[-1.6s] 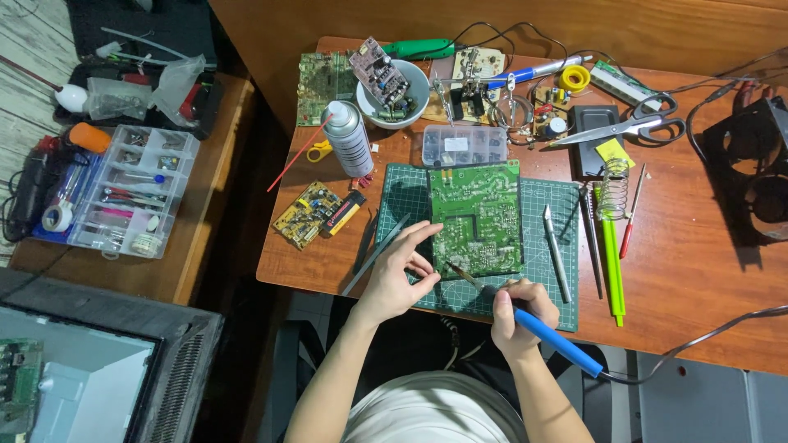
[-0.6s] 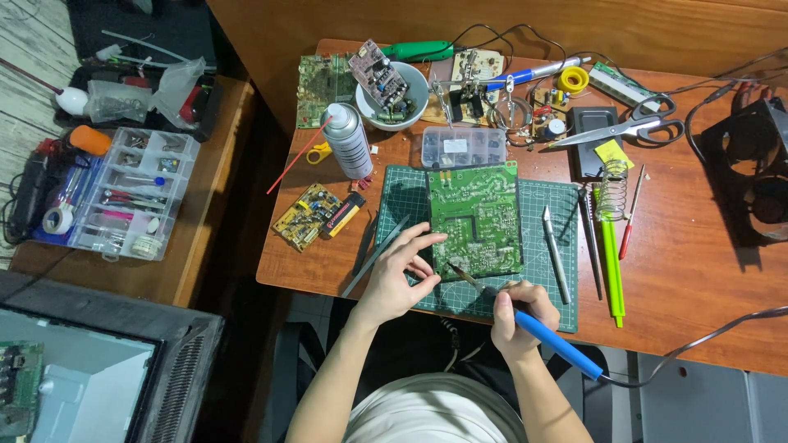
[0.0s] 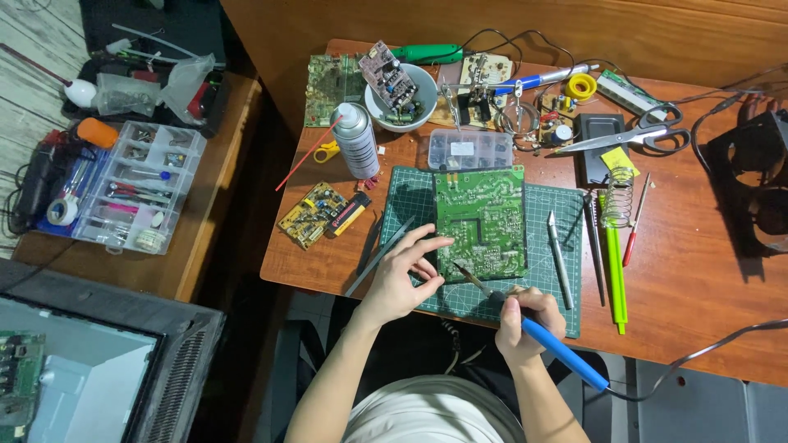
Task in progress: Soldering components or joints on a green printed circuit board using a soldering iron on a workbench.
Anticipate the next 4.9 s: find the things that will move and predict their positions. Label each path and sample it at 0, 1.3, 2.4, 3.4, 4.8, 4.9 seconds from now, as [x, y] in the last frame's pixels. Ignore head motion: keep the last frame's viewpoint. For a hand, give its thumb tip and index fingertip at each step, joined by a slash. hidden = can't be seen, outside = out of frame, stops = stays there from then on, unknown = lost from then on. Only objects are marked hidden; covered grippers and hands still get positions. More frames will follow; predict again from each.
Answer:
right hand: [514, 295]/[511, 307] [509, 294]/[507, 308] [512, 294]/[510, 307] [514, 294]/[510, 307] [501, 298]/[502, 309] [496, 297]/[498, 306]

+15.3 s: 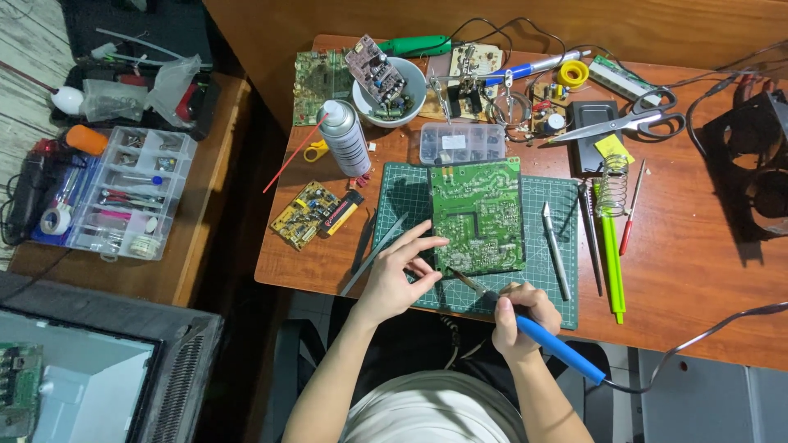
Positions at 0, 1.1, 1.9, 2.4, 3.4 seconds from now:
left hand: [435, 274]/[447, 242] [438, 274]/[446, 243] [435, 275]/[446, 242] [434, 274]/[447, 241] [432, 274]/[425, 213]

